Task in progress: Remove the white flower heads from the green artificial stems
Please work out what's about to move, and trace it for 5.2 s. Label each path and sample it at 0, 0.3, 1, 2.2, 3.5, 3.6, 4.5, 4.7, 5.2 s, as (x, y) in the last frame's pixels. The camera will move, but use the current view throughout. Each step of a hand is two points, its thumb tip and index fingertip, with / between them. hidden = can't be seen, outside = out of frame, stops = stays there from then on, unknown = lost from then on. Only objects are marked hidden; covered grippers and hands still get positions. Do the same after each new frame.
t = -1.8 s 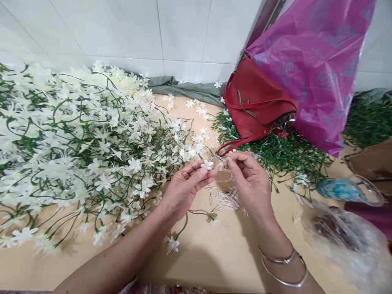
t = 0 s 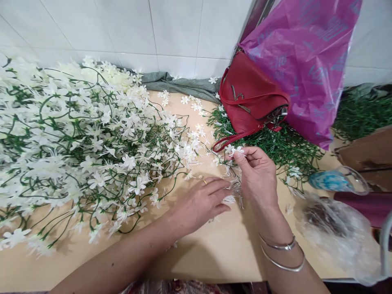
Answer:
white flower head: (238, 150) (247, 147) (229, 153) (220, 157) (218, 157) (216, 159) (213, 159) (210, 163) (229, 152)
left hand: (232, 208)/(239, 197) (226, 210)/(238, 201) (202, 166)/(207, 164) (195, 155)/(201, 156) (208, 152)/(211, 157) (208, 155)/(212, 158) (211, 163)/(216, 158) (210, 164)/(214, 162) (195, 161)/(195, 160)
right hand: (234, 151)/(238, 154) (243, 148)/(248, 150) (227, 154)/(231, 154) (219, 158)/(221, 158) (220, 158)/(221, 158) (217, 159)/(218, 160) (212, 161)/(215, 156) (214, 162)/(211, 163) (231, 153)/(233, 155)

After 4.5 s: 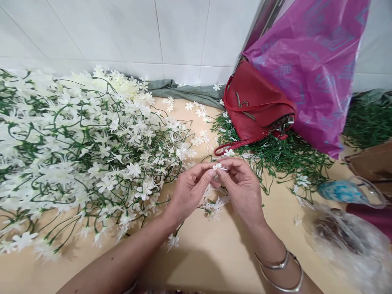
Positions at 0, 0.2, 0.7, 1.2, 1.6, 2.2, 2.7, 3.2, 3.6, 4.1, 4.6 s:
white flower head: (217, 167) (214, 171) (234, 160) (236, 161) (230, 165) (214, 178) (226, 170) (217, 177) (214, 177) (206, 179) (206, 181)
left hand: (216, 171)/(221, 166) (214, 172)/(218, 170) (199, 168)/(199, 167) (212, 168)/(212, 171) (209, 180)/(210, 171) (205, 178)/(212, 175) (203, 175)/(205, 175) (209, 181)/(212, 181) (208, 182)/(211, 184) (203, 180)/(204, 185) (204, 181)/(205, 186)
right hand: (217, 168)/(220, 164) (218, 170)/(216, 170) (236, 161)/(238, 163) (239, 160)/(243, 163) (231, 164)/(235, 163) (214, 179)/(217, 179) (227, 169)/(230, 171) (219, 176)/(222, 176) (215, 177)/(219, 176) (206, 179)/(212, 180) (205, 178)/(210, 178)

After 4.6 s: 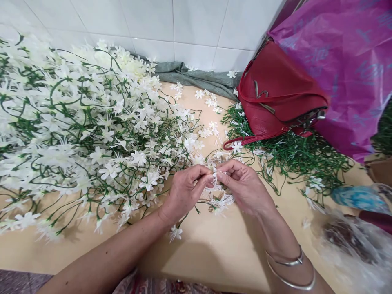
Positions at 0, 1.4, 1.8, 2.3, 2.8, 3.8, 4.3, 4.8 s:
white flower head: hidden hidden hidden (211, 169) (204, 161) (213, 162) (212, 160) (209, 160)
left hand: (212, 176)/(213, 181) (200, 163)/(195, 153) (197, 165)/(208, 175) (210, 167)/(211, 164) (200, 157)/(200, 160) (212, 166)/(213, 160) (214, 165)/(215, 157) (208, 160)/(209, 162)
right hand: (215, 173)/(220, 173) (229, 160)/(230, 158) (222, 152)/(216, 154) (225, 171)/(218, 168) (217, 159)/(212, 165) (217, 163)/(222, 169) (215, 165)/(214, 159) (217, 167)/(216, 168)

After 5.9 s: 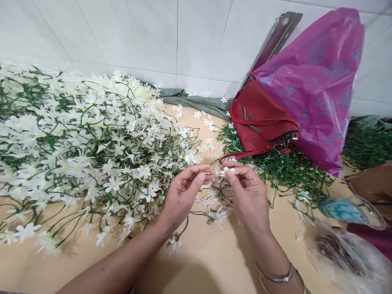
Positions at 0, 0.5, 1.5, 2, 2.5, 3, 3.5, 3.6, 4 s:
white flower head: (228, 171) (222, 192) (232, 185) (214, 189) (215, 188) (210, 190) (209, 192) stops
left hand: (207, 173)/(212, 168) (208, 174)/(213, 163) (207, 189)/(212, 190) (208, 187)/(206, 195) (207, 189)/(207, 194) (205, 190)/(204, 197) stops
right hand: (226, 172)/(227, 173) (220, 192)/(222, 198) (229, 185)/(229, 188) (214, 187)/(213, 191) (214, 188)/(214, 191) (208, 189)/(211, 193) stops

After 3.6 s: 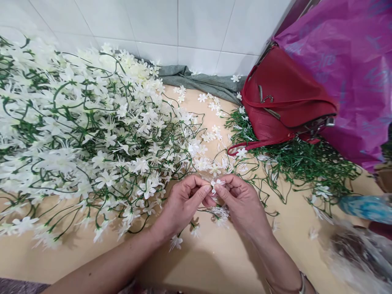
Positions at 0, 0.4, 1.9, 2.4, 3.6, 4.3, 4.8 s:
white flower head: hidden hidden hidden hidden (215, 184) (204, 179) (211, 182)
left hand: (214, 184)/(211, 193) (213, 185)/(210, 193) (213, 185)/(211, 193) (212, 184)/(210, 191) (206, 190)/(213, 189) (204, 176)/(203, 179) (209, 186)/(211, 185)
right hand: (214, 184)/(217, 188) (212, 184)/(216, 188) (215, 184)/(216, 188) (215, 183)/(216, 186) (219, 177)/(222, 182) (216, 186)/(218, 189) (208, 185)/(218, 176)

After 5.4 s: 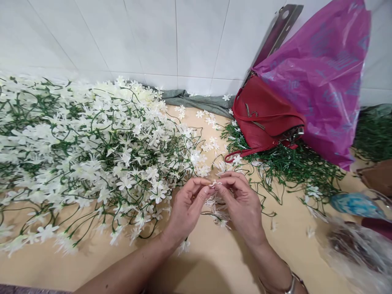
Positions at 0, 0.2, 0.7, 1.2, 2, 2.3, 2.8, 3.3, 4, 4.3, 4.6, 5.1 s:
white flower head: (214, 185) (227, 177) (254, 174) (252, 173) (247, 173) (226, 183) (220, 191) (219, 193) (216, 191) (218, 190) (217, 190) (216, 192)
left hand: (211, 187)/(212, 186) (204, 184)/(205, 179) (209, 177)/(220, 170) (219, 209)/(223, 205) (212, 179)/(218, 175) (209, 185)/(210, 187) (212, 190)/(215, 190) (213, 195)/(215, 198) stops
right hand: (218, 182)/(217, 185) (226, 178)/(228, 179) (249, 172)/(253, 173) (250, 170)/(254, 173) (245, 171)/(248, 174) (225, 181)/(226, 181) (220, 190)/(219, 190) (217, 192)/(220, 194) (215, 190)/(219, 194) (217, 188)/(221, 192) (216, 188)/(219, 191) (213, 191)/(218, 195)

